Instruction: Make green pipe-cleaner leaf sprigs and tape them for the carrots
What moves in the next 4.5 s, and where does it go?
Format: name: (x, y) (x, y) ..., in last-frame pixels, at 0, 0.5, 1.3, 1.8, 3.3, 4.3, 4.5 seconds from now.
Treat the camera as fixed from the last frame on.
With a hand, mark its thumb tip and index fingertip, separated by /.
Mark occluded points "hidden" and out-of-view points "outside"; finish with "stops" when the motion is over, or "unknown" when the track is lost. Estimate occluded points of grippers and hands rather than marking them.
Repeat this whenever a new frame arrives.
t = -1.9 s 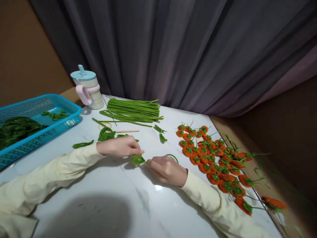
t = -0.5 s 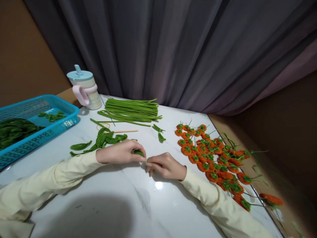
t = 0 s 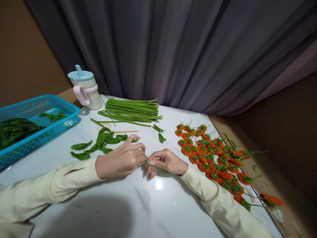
green pipe-cleaner leaf: (146, 161) (130, 170) (131, 167) (137, 166) (141, 163) hidden hidden
left hand: (145, 157)/(145, 162) (144, 166)/(137, 175) (146, 163)/(142, 174) (146, 157)/(140, 159) (145, 161)/(138, 169) (150, 157)/(141, 167) (151, 159)/(142, 167)
right hand: (150, 163)/(149, 169) (147, 166)/(144, 170) (145, 166)/(142, 168) (146, 166)/(144, 170) (146, 164)/(145, 167) stops

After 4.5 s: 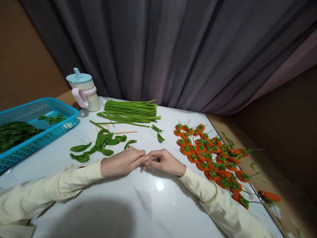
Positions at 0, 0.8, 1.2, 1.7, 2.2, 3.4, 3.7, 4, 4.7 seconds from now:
green pipe-cleaner leaf: hidden hidden hidden hidden (134, 172) (129, 178) (124, 178) (131, 178) (145, 157)
left hand: (149, 159)/(142, 167) (146, 165)/(141, 170) (145, 172)/(141, 177) (146, 165)/(142, 171) (150, 158)/(143, 167) (147, 164)/(140, 172) (145, 167)/(137, 173) (144, 176)/(133, 181) (152, 142)/(148, 157)
right hand: (145, 163)/(143, 165) (145, 169)/(149, 175) (147, 174)/(152, 179) (146, 167)/(149, 171) (148, 166)/(153, 172) (145, 167)/(147, 179) (142, 171)/(148, 184) (148, 166)/(157, 176) (142, 170)/(140, 156)

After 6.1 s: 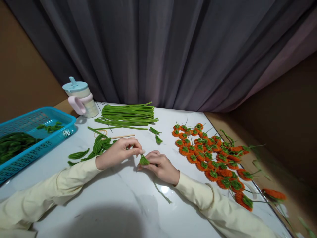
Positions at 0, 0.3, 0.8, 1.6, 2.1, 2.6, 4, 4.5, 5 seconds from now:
green pipe-cleaner leaf: (144, 161) (143, 161) (142, 163) (143, 164) (142, 163) (143, 164) (161, 126) stops
pale green tape strip: (163, 195) (163, 195) (163, 195) (163, 195) (163, 195) (163, 195) (163, 195) (163, 195) (153, 177)
left hand: (145, 149)/(139, 155) (145, 149)/(135, 160) (139, 149)/(126, 161) (136, 155)/(136, 159) (140, 150)/(136, 157) (141, 156)/(139, 161) (158, 121)/(154, 123) (159, 186)/(141, 186) (141, 176)/(139, 182)
right hand: (142, 164)/(138, 169) (142, 163)/(139, 169) (141, 166)/(140, 171) (140, 168)/(140, 175) (142, 164)/(141, 171) (142, 165)/(140, 172) (146, 156)/(142, 164) (156, 143)/(147, 150) (157, 142)/(148, 151)

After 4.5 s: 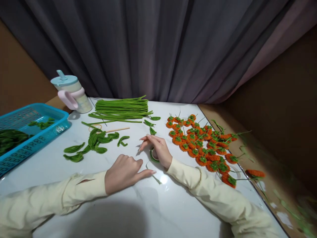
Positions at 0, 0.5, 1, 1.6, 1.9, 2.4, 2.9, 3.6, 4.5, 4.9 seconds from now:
green pipe-cleaner leaf: (123, 138) (123, 138) (123, 138) (123, 138) (123, 138) (118, 126) (128, 138) (132, 146) (133, 147) (136, 145)
pale green tape strip: (154, 177) (145, 163) (131, 157) (130, 151) (130, 147) (130, 146) (133, 141) stops
left hand: (153, 172)/(136, 173) (135, 164)/(133, 169) (131, 156)/(131, 155) (122, 141)/(124, 141) (116, 138)/(117, 141) (116, 129)/(117, 130) (128, 138)/(131, 137) (132, 147)/(134, 145) (131, 153)/(139, 150) (128, 151)/(138, 146)
right hand: (148, 133)/(141, 141) (149, 132)/(141, 141) (133, 159)/(134, 159) (134, 152)/(136, 156) (135, 149)/(137, 154) (136, 149)/(138, 153) (139, 143)/(140, 148) (137, 144)/(139, 149) (137, 146)/(139, 149) (138, 145)/(138, 146)

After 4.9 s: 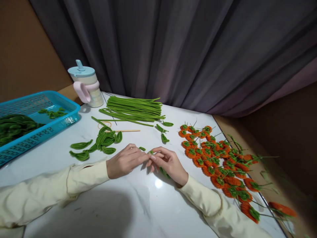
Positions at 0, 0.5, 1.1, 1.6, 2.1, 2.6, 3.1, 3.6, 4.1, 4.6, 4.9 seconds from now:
green pipe-cleaner leaf: (149, 154) (149, 155) (147, 156) (147, 156) (142, 155) (141, 155) (141, 157) (143, 158) (144, 162) (142, 165) (135, 169)
pale green tape strip: (151, 154) (151, 155) (149, 156) (150, 156) (149, 156) (149, 158) (148, 161) (149, 161) (148, 162) (147, 165) (144, 169)
left hand: (140, 160)/(152, 156) (140, 157)/(152, 153) (141, 158)/(151, 155) (143, 158)/(151, 157) (145, 156)/(147, 156) (146, 157)/(147, 158) (147, 158)/(146, 162) (150, 157)/(146, 161) (150, 158)/(146, 161) (149, 163)/(145, 166) (147, 169)/(138, 172)
right hand: (152, 156)/(151, 155) (151, 156)/(151, 155) (150, 156)/(150, 157) (153, 155)/(152, 158) (151, 158)/(152, 155) (150, 159)/(152, 158) (149, 162)/(153, 163) (149, 162)/(152, 164) (150, 163)/(151, 163) (152, 167)/(150, 171) (149, 173)/(145, 175)

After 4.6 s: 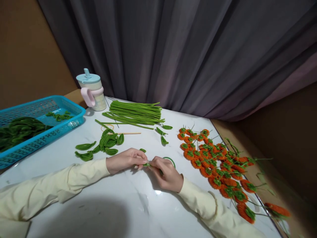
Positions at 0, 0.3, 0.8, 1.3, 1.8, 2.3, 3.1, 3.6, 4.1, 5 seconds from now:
green pipe-cleaner leaf: (144, 165) (137, 169) (138, 164) (139, 160) (136, 167) (147, 160) (145, 164) (138, 169) (145, 164) (137, 171)
left hand: (150, 162)/(146, 166) (148, 168)/(140, 171) (152, 163)/(149, 161) (146, 163)/(146, 169) (145, 170)/(145, 171) (151, 166)/(153, 157) (147, 161)/(146, 167) (147, 168)/(145, 173) (148, 166)/(149, 166) (149, 165)/(143, 175)

